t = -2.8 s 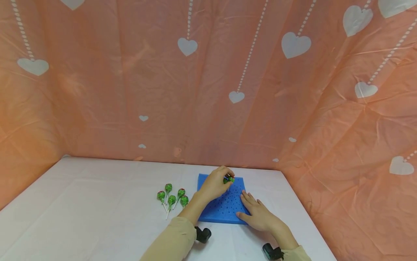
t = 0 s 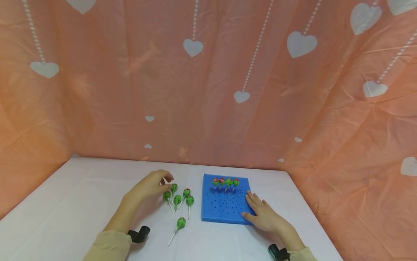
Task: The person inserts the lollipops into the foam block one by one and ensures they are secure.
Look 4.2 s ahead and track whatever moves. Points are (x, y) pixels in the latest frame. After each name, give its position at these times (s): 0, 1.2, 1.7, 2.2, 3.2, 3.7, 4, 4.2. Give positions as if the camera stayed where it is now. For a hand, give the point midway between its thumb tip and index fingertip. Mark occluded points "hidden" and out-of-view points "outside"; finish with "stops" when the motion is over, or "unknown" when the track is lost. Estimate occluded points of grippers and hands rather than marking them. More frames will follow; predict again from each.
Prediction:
green-wrapped lollipop: (167, 196) (166, 194) (167, 191) (173, 182) (193, 174) (209, 172) (221, 173) (225, 174)
left hand: (170, 184) (167, 195) (167, 191) (173, 183) (193, 175) (209, 174) (221, 174) (225, 174)

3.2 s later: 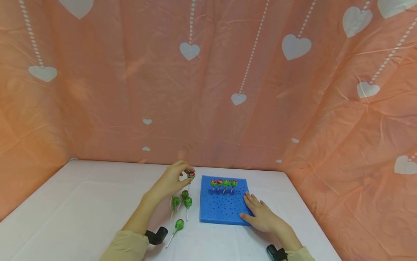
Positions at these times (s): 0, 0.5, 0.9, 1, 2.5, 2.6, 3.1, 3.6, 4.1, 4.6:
green-wrapped lollipop: (191, 175) (207, 174) (219, 175) (223, 175) (242, 180) (242, 180) (242, 181) (241, 183) stops
left hand: (191, 177) (207, 175) (219, 176) (223, 176) (243, 181) (243, 181) (243, 183) (241, 185) (242, 185) (236, 178)

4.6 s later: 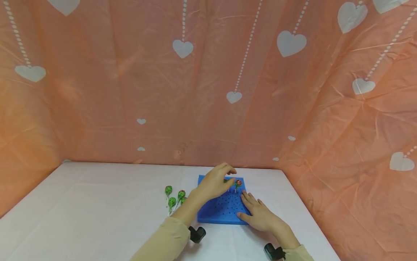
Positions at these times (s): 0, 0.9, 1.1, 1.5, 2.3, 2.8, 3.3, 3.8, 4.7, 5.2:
green-wrapped lollipop: (169, 191) (169, 191) (169, 191) (168, 189) (169, 185) (174, 176) (184, 173) (195, 177) (213, 187) (213, 189)
left hand: (233, 177) (182, 173) (173, 177) (168, 188) (169, 186) (173, 177) (183, 174) (195, 178) (212, 188) (212, 190)

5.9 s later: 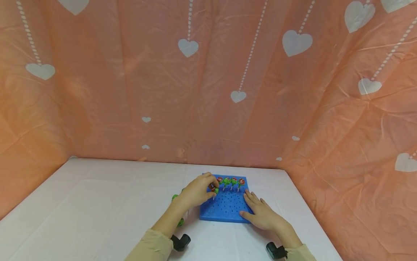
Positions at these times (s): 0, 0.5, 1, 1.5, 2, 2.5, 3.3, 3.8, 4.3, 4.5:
green-wrapped lollipop: (175, 198) (175, 198) (175, 198) (175, 198) (175, 198) (176, 199) (178, 193) (184, 183) (192, 176) (195, 174)
left hand: (215, 192) (213, 188) (194, 177) (178, 186) (176, 196) (175, 199) (176, 195) (182, 184) (191, 177) (194, 175)

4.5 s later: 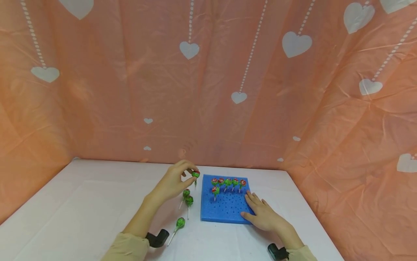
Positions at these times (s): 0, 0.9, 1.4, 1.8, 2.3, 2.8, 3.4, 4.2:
green-wrapped lollipop: (195, 175) (215, 178) (222, 181) (223, 184) (223, 186) (223, 188) stops
left hand: (195, 176) (214, 179) (222, 182) (223, 185) (224, 188) (223, 189) (223, 192) (219, 185)

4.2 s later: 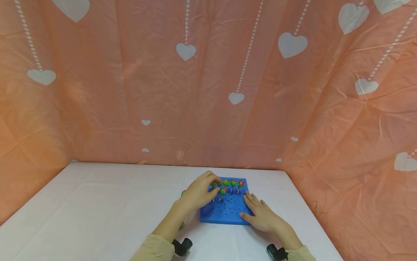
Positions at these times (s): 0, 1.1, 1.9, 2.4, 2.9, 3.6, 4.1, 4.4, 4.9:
green-wrapped lollipop: (183, 194) (183, 194) (185, 193) (186, 187) (189, 180) (196, 177) (204, 181) (209, 183) (217, 185)
left hand: (218, 186) (183, 191) (185, 194) (186, 187) (189, 181) (195, 179) (203, 182) (208, 184) (217, 186)

